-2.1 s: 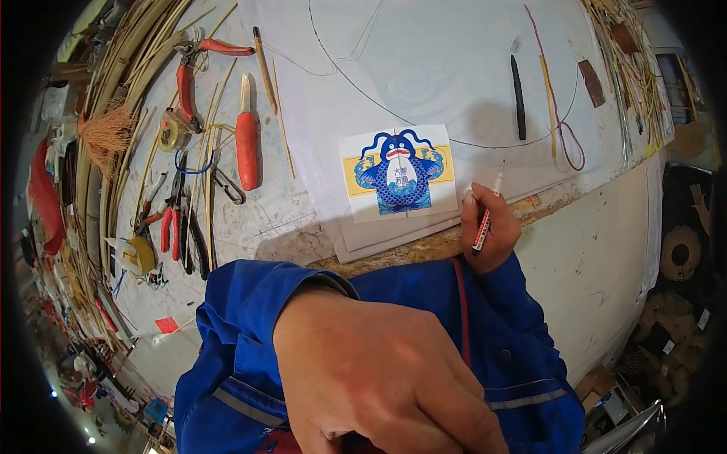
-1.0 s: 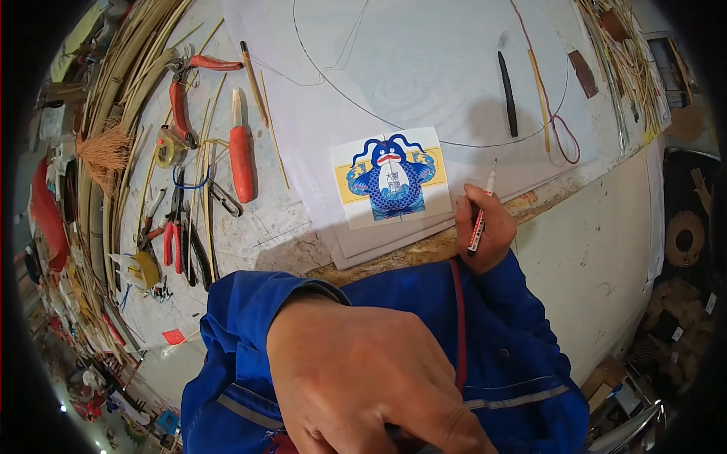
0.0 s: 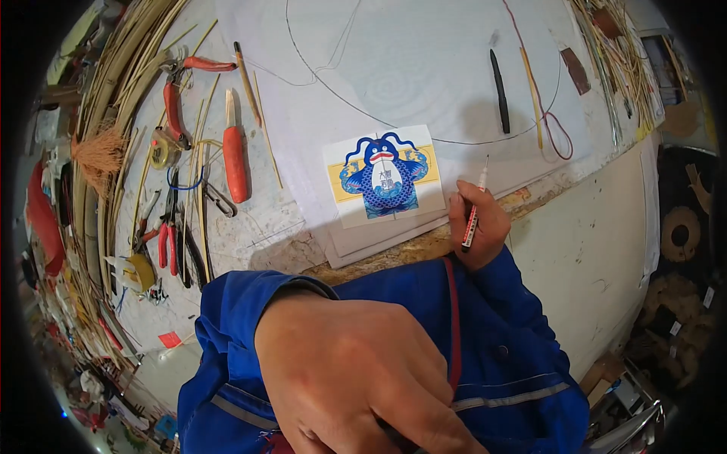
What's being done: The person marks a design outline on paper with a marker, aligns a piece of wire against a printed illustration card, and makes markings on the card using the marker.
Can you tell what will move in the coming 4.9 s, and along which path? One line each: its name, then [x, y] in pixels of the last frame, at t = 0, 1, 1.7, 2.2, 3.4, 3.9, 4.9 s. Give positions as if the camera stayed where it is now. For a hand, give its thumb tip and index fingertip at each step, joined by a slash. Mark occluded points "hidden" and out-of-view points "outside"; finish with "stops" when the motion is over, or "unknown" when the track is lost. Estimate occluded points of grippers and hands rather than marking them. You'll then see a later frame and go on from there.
red and white marker pen: [475, 210] [475, 210] [475, 210] [475, 209] [483, 221] [459, 201] [473, 198]
left hand: outside outside outside outside [400, 269]/[401, 252] [410, 243]/[413, 217] [408, 243]/[412, 217]
right hand: [458, 195]/[462, 182] [457, 195]/[461, 182] [457, 196]/[461, 182] [458, 196]/[462, 181] [470, 209]/[476, 184] [427, 187]/[432, 180] [434, 187]/[440, 183]

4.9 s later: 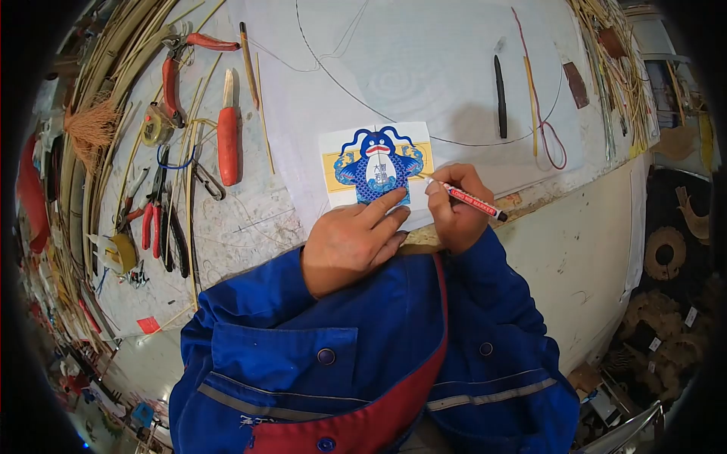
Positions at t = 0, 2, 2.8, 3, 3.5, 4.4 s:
red and white marker pen: [467, 199] [447, 198] [448, 198] [461, 201] [461, 150] [443, 155]
left hand: [399, 238]/[405, 212] [400, 236]/[405, 211] [400, 236]/[405, 211] [400, 236]/[404, 212] [400, 237]/[404, 214] [396, 214]/[385, 191]
right hand: [428, 184]/[435, 181] [417, 187]/[423, 183] [417, 187]/[424, 183] [424, 189]/[430, 187] [424, 143]/[425, 142] [406, 146]/[411, 146]

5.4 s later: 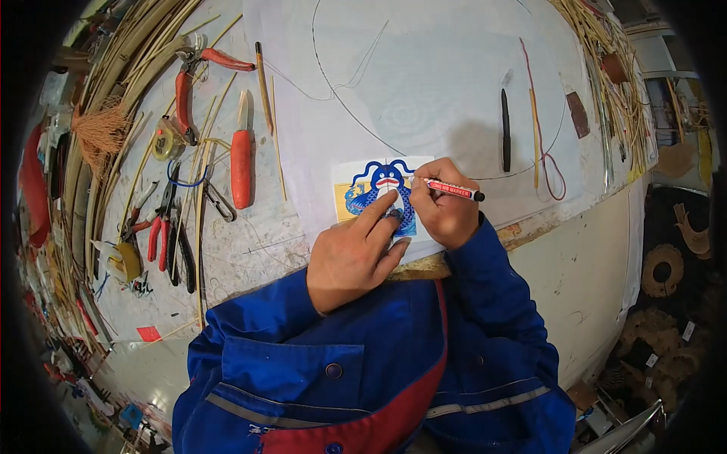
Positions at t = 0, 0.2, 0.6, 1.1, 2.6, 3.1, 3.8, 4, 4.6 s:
red and white marker pen: [446, 188] [447, 189] [447, 189] [477, 192] [493, 227] stops
left hand: [403, 246]/[392, 225] [402, 245]/[392, 225] [403, 245]/[393, 226] [403, 249]/[394, 232] [409, 280]/[399, 273] stops
right hand: [413, 180]/[419, 180] [413, 181]/[419, 181] [413, 180]/[419, 181] [442, 181]/[446, 174] [469, 212]/[473, 202] stops

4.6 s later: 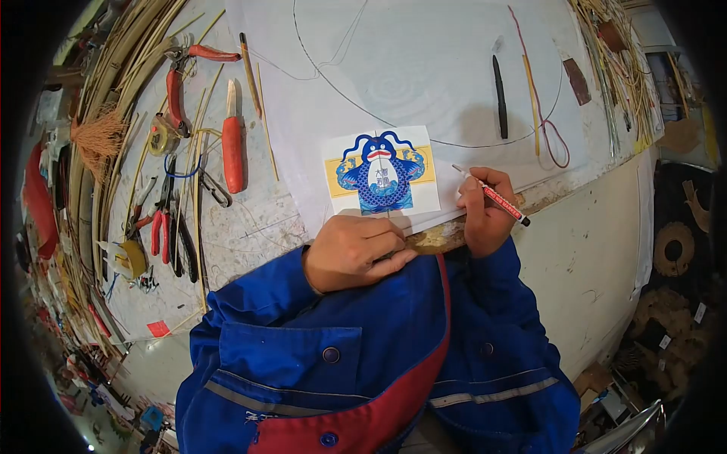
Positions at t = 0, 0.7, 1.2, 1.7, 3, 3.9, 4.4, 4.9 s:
red and white marker pen: [493, 195] [477, 220] [461, 212] [468, 216] stops
left hand: [406, 256]/[395, 248] [342, 244]/[342, 234] [370, 252]/[371, 242] [399, 245]/[399, 234] [398, 245]/[398, 234] [396, 241]/[394, 232] [396, 239]/[395, 229] unknown
right hand: [468, 181]/[471, 170] [461, 199]/[472, 176] [438, 210]/[453, 187] [448, 205]/[463, 182] stops

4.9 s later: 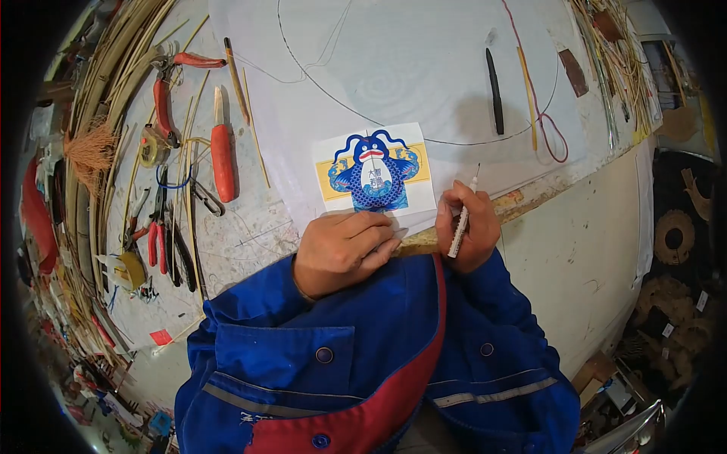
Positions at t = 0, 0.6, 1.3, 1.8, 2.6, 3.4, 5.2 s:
red and white marker pen: [463, 216] [464, 216] [464, 216] [463, 215] [464, 215] [431, 149] [418, 157]
right hand: [446, 202]/[457, 183] [447, 201]/[457, 182] [444, 204]/[456, 182] [443, 204]/[456, 183] [447, 200]/[455, 182] [397, 151]/[395, 143] [387, 157]/[392, 154]

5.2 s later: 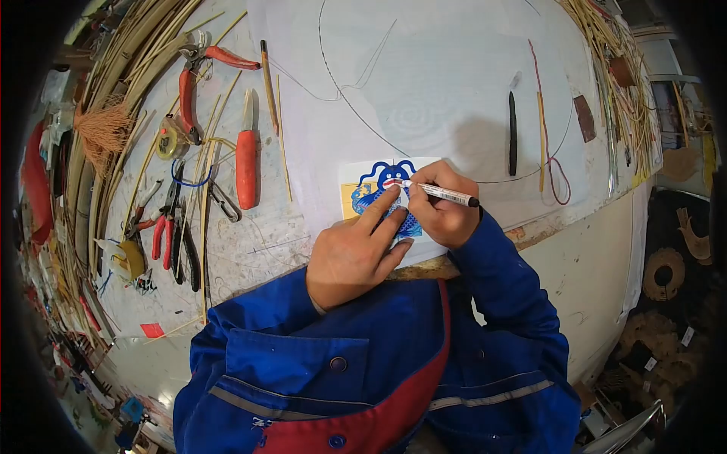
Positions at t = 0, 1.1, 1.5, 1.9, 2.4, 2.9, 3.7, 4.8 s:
red and white marker pen: [440, 192] [447, 193] [458, 241] [443, 230] [441, 231] [441, 230] [440, 230] [505, 250]
left hand: [406, 244]/[398, 213] [405, 246]/[401, 217] [393, 269]/[398, 253] [396, 263]/[398, 247] unknown
right hand: [411, 188]/[416, 186] [420, 187]/[424, 182] [428, 227]/[429, 216] [412, 223]/[418, 220] [410, 223]/[417, 218] [409, 222]/[416, 218] [410, 223]/[418, 221] [491, 229]/[495, 212]

